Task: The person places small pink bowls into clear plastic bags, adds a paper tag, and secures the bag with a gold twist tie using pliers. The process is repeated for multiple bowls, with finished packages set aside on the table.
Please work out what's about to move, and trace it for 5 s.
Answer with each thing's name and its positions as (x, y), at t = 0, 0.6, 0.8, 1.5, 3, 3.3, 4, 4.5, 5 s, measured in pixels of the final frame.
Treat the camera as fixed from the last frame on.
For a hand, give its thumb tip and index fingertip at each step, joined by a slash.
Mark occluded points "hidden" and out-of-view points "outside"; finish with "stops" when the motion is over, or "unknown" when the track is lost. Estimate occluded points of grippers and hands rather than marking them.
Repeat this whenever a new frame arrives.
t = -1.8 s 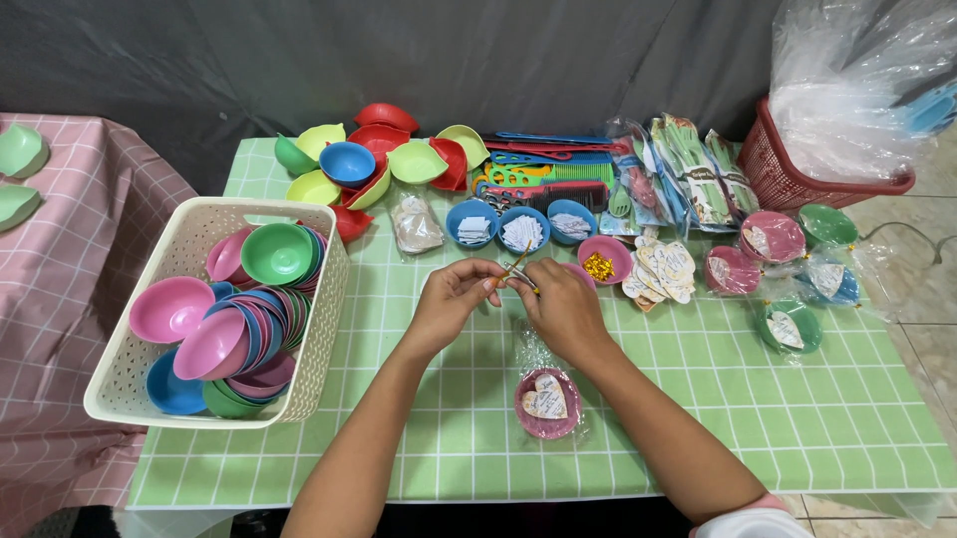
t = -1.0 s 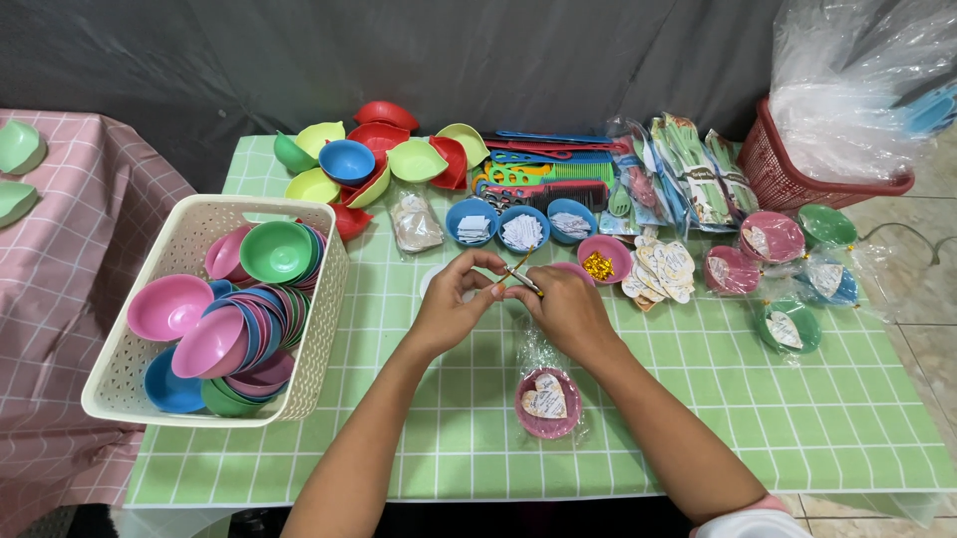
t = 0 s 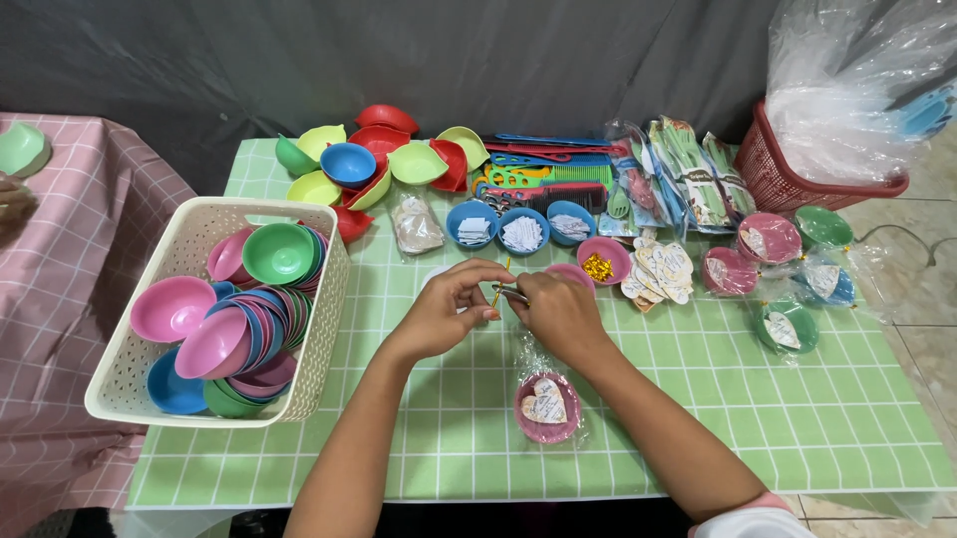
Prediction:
gold twist tie: (499, 287) (502, 300) (502, 298) (504, 296) (517, 281) stops
left hand: (493, 312)/(512, 280) (492, 314)/(513, 288) (497, 307)/(511, 283) (492, 309)/(513, 282) (499, 295)/(511, 294) stops
right hand: (512, 304)/(525, 299) (511, 327)/(529, 338) (513, 320)/(525, 324) (518, 336)/(534, 335) (505, 335)/(527, 331) (506, 343)/(532, 337) (503, 340)/(522, 334) (501, 335)/(509, 330) (505, 321)/(509, 324)

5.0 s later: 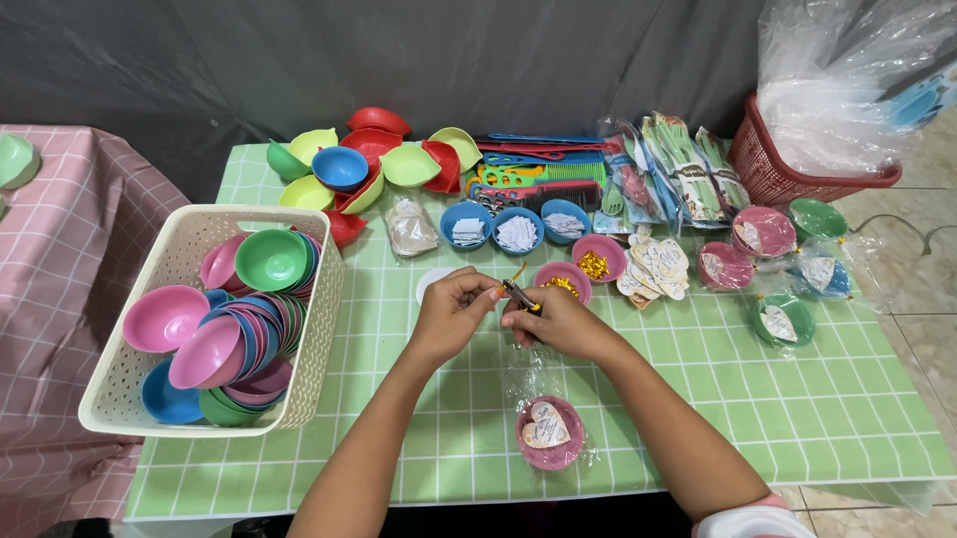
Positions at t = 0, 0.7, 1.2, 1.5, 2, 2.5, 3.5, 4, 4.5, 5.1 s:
pink bowl in clear bag with heart tag: (550, 430) (550, 430) (550, 430) (550, 430) (550, 430) (550, 430) (550, 430) (550, 430) (550, 430) (510, 300)
black and yellow pliers: (526, 300) (516, 289) (528, 302) (537, 299) (537, 303) (527, 297) (512, 276) stops
gold twist tie: (513, 278) (501, 283) (507, 285) (510, 286) (517, 288) (481, 311) (469, 282) (514, 294) (581, 265) (571, 279)
left hand: (498, 290)/(507, 288) (489, 287)/(499, 287) (499, 287)/(509, 289) (459, 266)/(468, 254) (506, 289)/(505, 284) (471, 263)/(473, 260) (458, 290)/(469, 275) (497, 313)/(499, 286) (549, 372)/(525, 337) (508, 298)/(494, 271)
right hand: (501, 322)/(505, 324) (515, 297)/(523, 299) (497, 306)/(516, 330) (507, 303)/(526, 326) (509, 317)/(525, 328) (502, 316)/(506, 308) (484, 313)/(489, 262) (519, 283)/(519, 261) (581, 269)/(575, 250) (572, 268)/(567, 254)

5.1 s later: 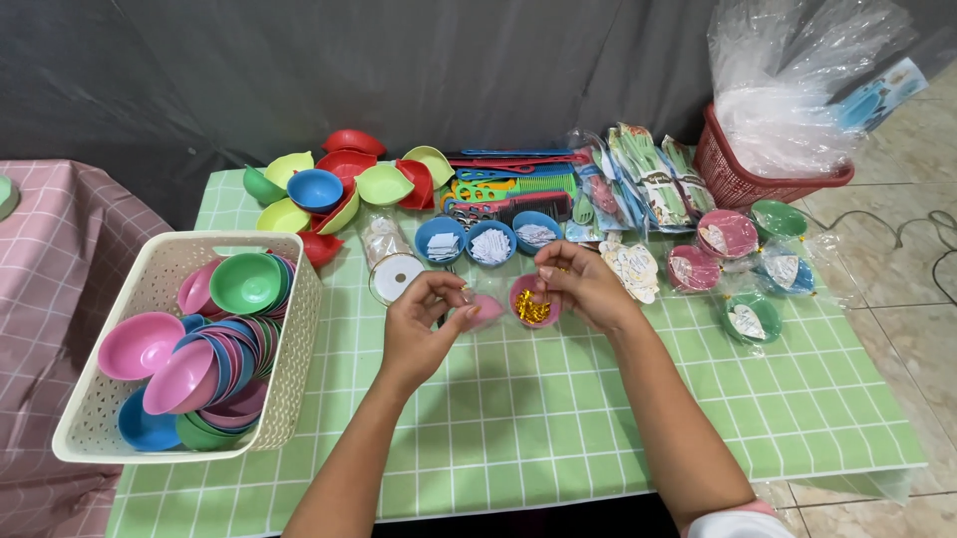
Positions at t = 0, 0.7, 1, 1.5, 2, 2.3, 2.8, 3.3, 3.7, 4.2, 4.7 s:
pink bowl in clear bag with heart tag: (476, 311) (488, 331) (479, 327) (484, 333) (498, 331) (502, 337) (481, 324) (481, 333) (485, 341) (496, 328) (489, 335)
left hand: (477, 309)/(462, 283) (465, 297)/(444, 249) (474, 289)/(485, 277) (474, 299)/(485, 283) (480, 301)/(505, 290) (488, 306)/(505, 313) (473, 296)/(478, 291) (474, 301)/(473, 293) (470, 296)/(470, 294) (483, 304)/(478, 293) (478, 302)/(470, 297)
right hand: (541, 276)/(536, 263) (491, 296)/(488, 295) (488, 286)/(488, 278) (486, 294)/(481, 280) (495, 290)/(492, 287) (495, 296)/(505, 272) (487, 294)/(491, 283) (484, 305)/(476, 300) (478, 308)/(473, 309) (494, 294)/(485, 296) (481, 301)/(479, 306)

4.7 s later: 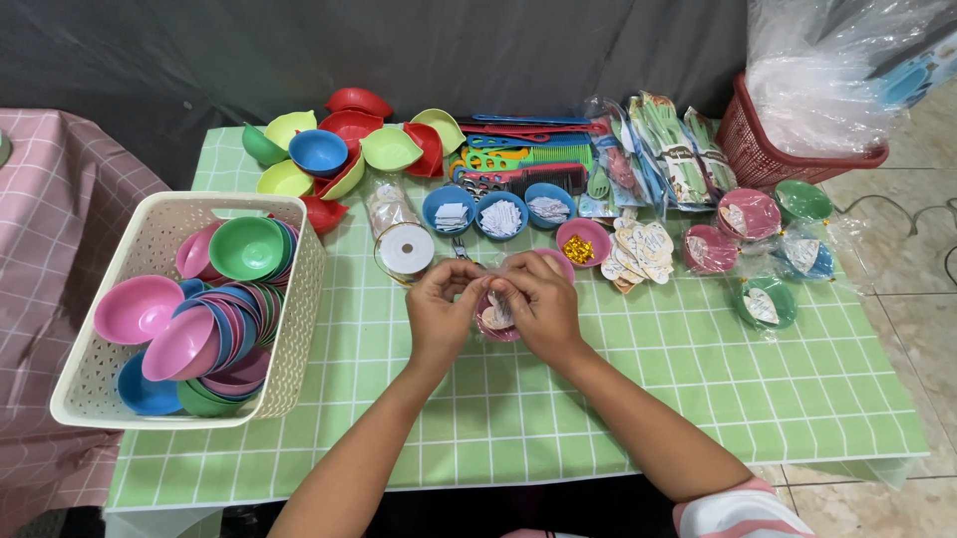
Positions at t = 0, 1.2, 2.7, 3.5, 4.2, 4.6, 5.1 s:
left hand: (489, 277)/(481, 272) (507, 287)/(513, 274) (489, 279)/(487, 268) (500, 287)/(495, 275) stops
right hand: (493, 277)/(490, 282) (510, 274)/(497, 256) (523, 266)/(533, 235) (508, 278)/(517, 255) (512, 277)/(518, 258) (512, 272)/(520, 255) (504, 275)/(512, 247)

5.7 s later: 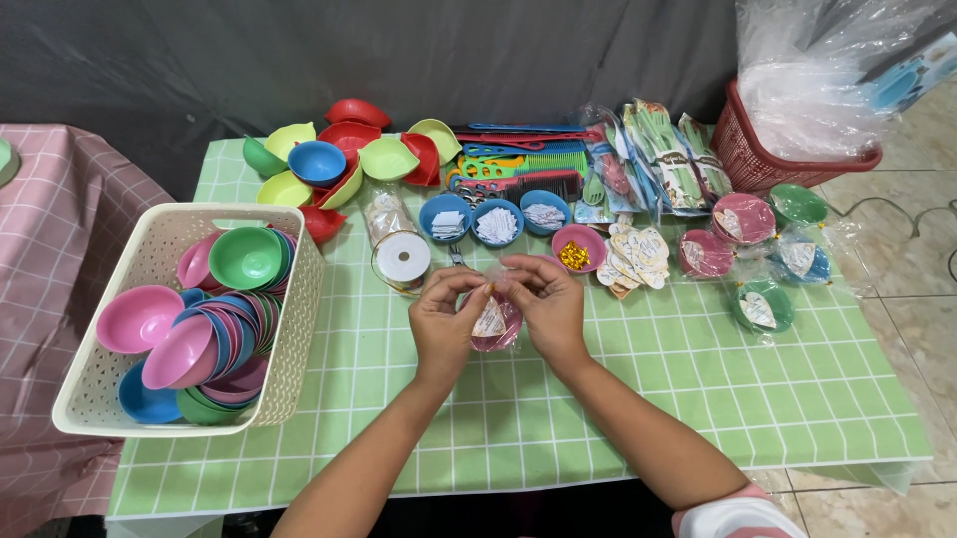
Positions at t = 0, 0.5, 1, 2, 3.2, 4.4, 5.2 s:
pink bowl in clear bag with heart tag: (492, 318) (494, 318) (498, 320) (501, 326) (499, 312) (505, 325) (507, 339)
gold twist tie: (492, 288) (491, 291) (493, 285) (490, 287) (490, 284) (496, 284) (509, 301)
left hand: (491, 287)/(482, 281) (492, 292)/(493, 281) (489, 283)/(488, 278) (488, 283)/(482, 278) (485, 289)/(490, 270) (491, 295)/(475, 262) (510, 300)/(485, 273)
right hand: (493, 280)/(504, 256) (493, 280)/(499, 261) (496, 272)/(502, 263) (497, 280)/(503, 269) (503, 271)/(508, 264) (501, 281)/(507, 251) (511, 266)/(514, 261)

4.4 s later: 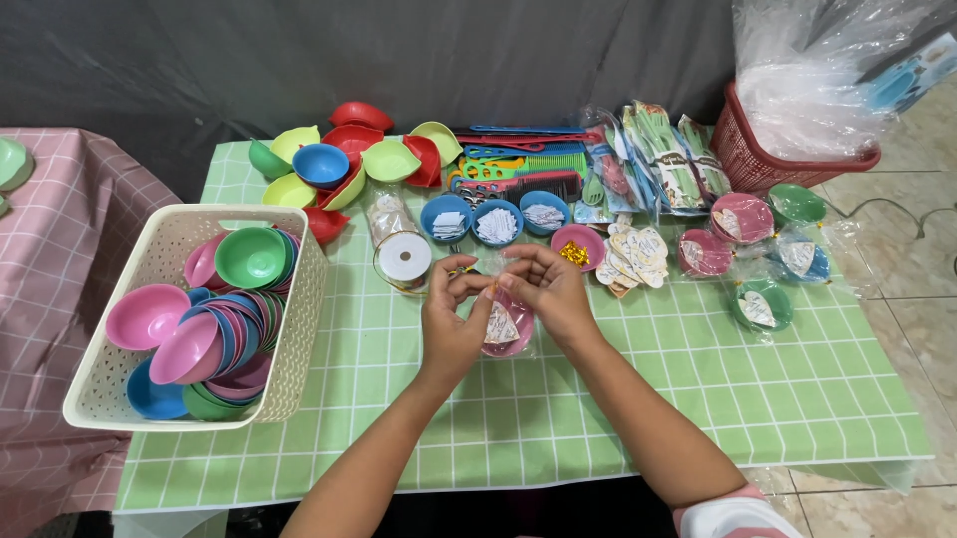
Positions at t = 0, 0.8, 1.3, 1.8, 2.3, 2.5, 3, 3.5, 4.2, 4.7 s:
pink bowl in clear bag with heart tag: (504, 323) (506, 337) (506, 342) (506, 353) (509, 348) (512, 347) (494, 322) (533, 350) (858, 332) (813, 305)
gold twist tie: (495, 282) (508, 299) (509, 304) (519, 316) (517, 311) (518, 307) (487, 290) (527, 313) hidden hidden
left hand: (490, 293)/(474, 261) (509, 299)/(484, 272) (508, 307)/(484, 279) (519, 325)/(502, 289) (517, 320)/(503, 292) (513, 315)/(500, 286) (485, 292)/(463, 273) (524, 317)/(512, 303) (537, 340)/(528, 289) (534, 343)/(532, 295)
right hand: (499, 280)/(505, 250) (509, 265)/(512, 260) (546, 248)/(519, 256) (521, 309)/(514, 305) (516, 284)/(511, 281) (517, 285)/(511, 281) (517, 281)/(500, 273) (555, 335)/(538, 317) (906, 336)/(878, 331) (847, 307)/(845, 303)

